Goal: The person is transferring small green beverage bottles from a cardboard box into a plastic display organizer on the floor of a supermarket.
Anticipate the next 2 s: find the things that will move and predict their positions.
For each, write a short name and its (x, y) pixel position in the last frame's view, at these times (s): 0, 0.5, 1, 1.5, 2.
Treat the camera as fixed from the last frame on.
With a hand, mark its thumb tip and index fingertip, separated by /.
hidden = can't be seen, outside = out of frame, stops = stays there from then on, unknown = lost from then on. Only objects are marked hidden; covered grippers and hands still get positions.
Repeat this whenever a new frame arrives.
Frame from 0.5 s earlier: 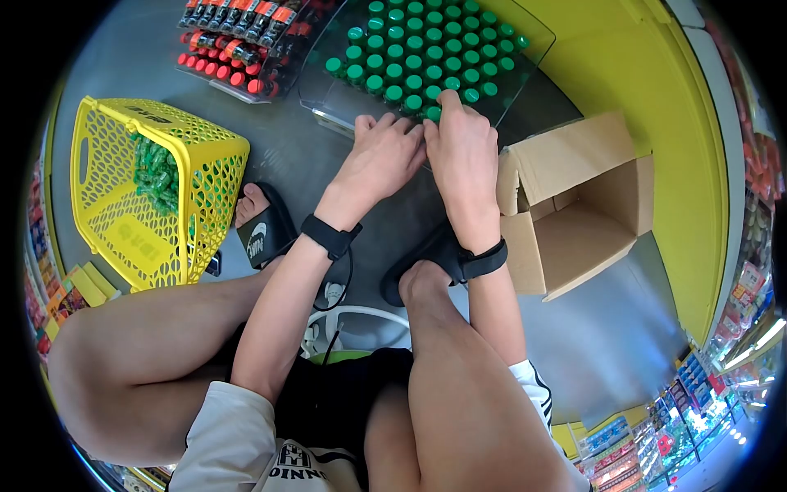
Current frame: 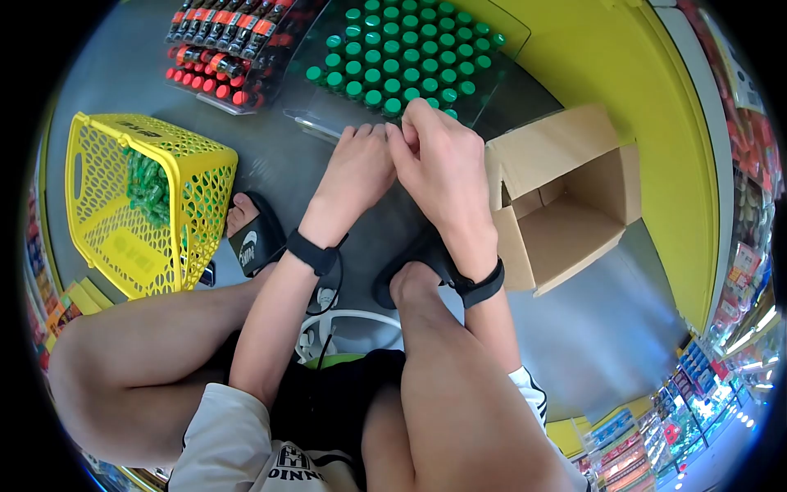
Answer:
open brown cardboard box: (561, 199) (561, 199) (568, 201) (576, 192) (580, 183)
left hand: (392, 153)/(392, 145) (485, 180)/(496, 160) (524, 211)/(541, 165) (535, 154)/(558, 124) (545, 173)/(557, 126)
right hand: (393, 125)/(418, 132) (537, 178)/(552, 196) (570, 219)/(575, 220) (550, 241)/(562, 223) (532, 250)/(541, 228)

